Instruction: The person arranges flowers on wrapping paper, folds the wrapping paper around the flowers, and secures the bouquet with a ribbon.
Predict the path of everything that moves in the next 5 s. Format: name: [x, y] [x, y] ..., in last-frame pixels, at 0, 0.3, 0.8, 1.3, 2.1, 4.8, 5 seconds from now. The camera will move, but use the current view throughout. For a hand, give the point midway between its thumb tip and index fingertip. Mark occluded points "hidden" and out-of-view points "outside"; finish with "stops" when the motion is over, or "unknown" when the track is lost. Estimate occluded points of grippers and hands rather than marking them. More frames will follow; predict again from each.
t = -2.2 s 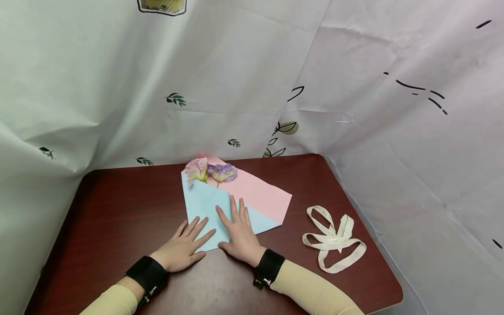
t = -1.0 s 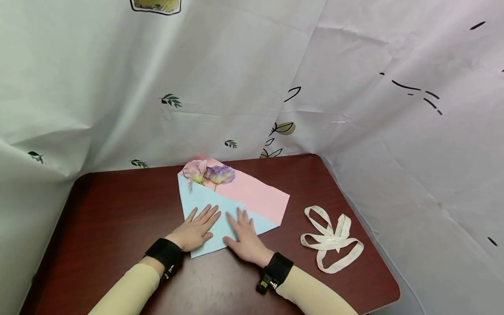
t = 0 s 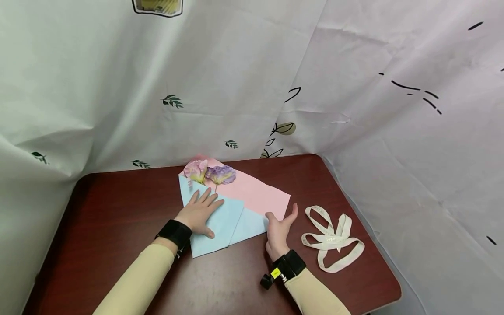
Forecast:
flower bouquet in blue and pink wrapping paper: [219, 207] [219, 207] [219, 207] [212, 207] [209, 206] stops
left hand: [218, 221] [220, 219] [221, 218] [219, 217] [221, 231] unknown
right hand: [284, 210] [287, 212] [266, 209] [243, 213] [238, 221] [216, 235] [212, 216]

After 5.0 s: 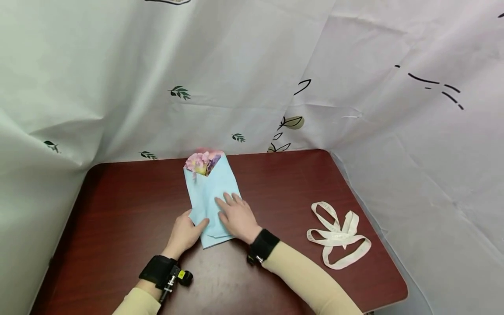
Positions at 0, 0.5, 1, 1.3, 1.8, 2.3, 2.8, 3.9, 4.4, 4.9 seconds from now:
left hand: [203, 217] [202, 225] [201, 225] [196, 228] [197, 229] [196, 228] [189, 215] [170, 208] [205, 221] [213, 230]
right hand: [217, 209] [215, 194] [220, 185] [222, 180] [221, 179] [220, 182] [214, 199] [209, 226] [209, 224] [217, 224]

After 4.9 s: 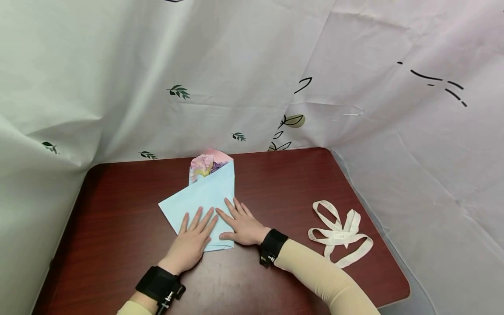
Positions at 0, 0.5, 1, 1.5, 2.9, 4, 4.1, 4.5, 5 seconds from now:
left hand: [214, 230] [228, 247] [230, 252] [230, 252] [228, 258] [219, 246] [200, 225] [178, 222] [202, 232]
right hand: [218, 225] [227, 204] [229, 177] [229, 172] [225, 228] stops

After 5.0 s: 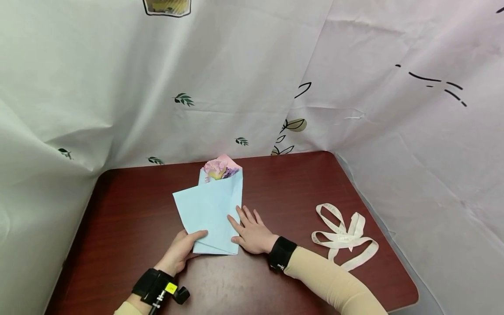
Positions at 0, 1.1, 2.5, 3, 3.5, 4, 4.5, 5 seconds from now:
flower bouquet in blue and pink wrapping paper: [214, 207] [193, 209] [126, 219] stops
cream ribbon: [345, 239] [345, 239] [345, 239] [345, 239] [345, 239] [339, 238] [332, 242] [331, 233]
left hand: [206, 234] [190, 238] [104, 243] [105, 242] [124, 227] [142, 217] [161, 213] [234, 220]
right hand: [229, 230] [232, 222] [232, 223] [233, 223] [263, 209] [343, 235] [330, 237] [272, 226]

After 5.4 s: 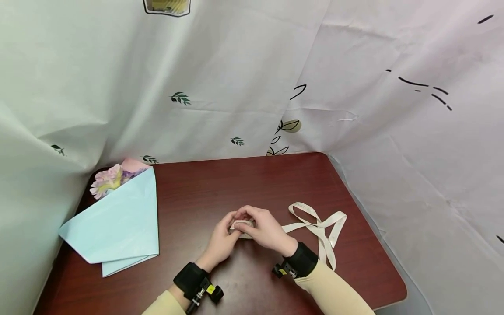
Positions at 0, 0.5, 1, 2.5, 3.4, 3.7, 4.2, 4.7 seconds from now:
cream ribbon: [307, 227] [264, 244] [264, 249] [265, 217] [257, 214] [254, 218] stops
left hand: [244, 220] [176, 216] [239, 241] [201, 223] [173, 226] [173, 228] [169, 231] [170, 235]
right hand: [237, 223] [284, 232] [288, 264] [329, 215] [334, 203] [330, 201] stops

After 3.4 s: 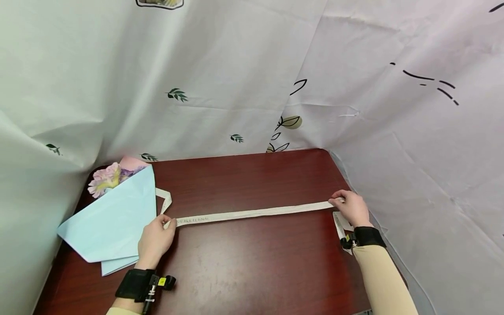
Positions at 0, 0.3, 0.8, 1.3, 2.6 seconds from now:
left hand: [172, 225] [171, 227] [167, 230] [169, 234] [101, 258]
right hand: [336, 201] [331, 198] [328, 201] [327, 199] [319, 196]

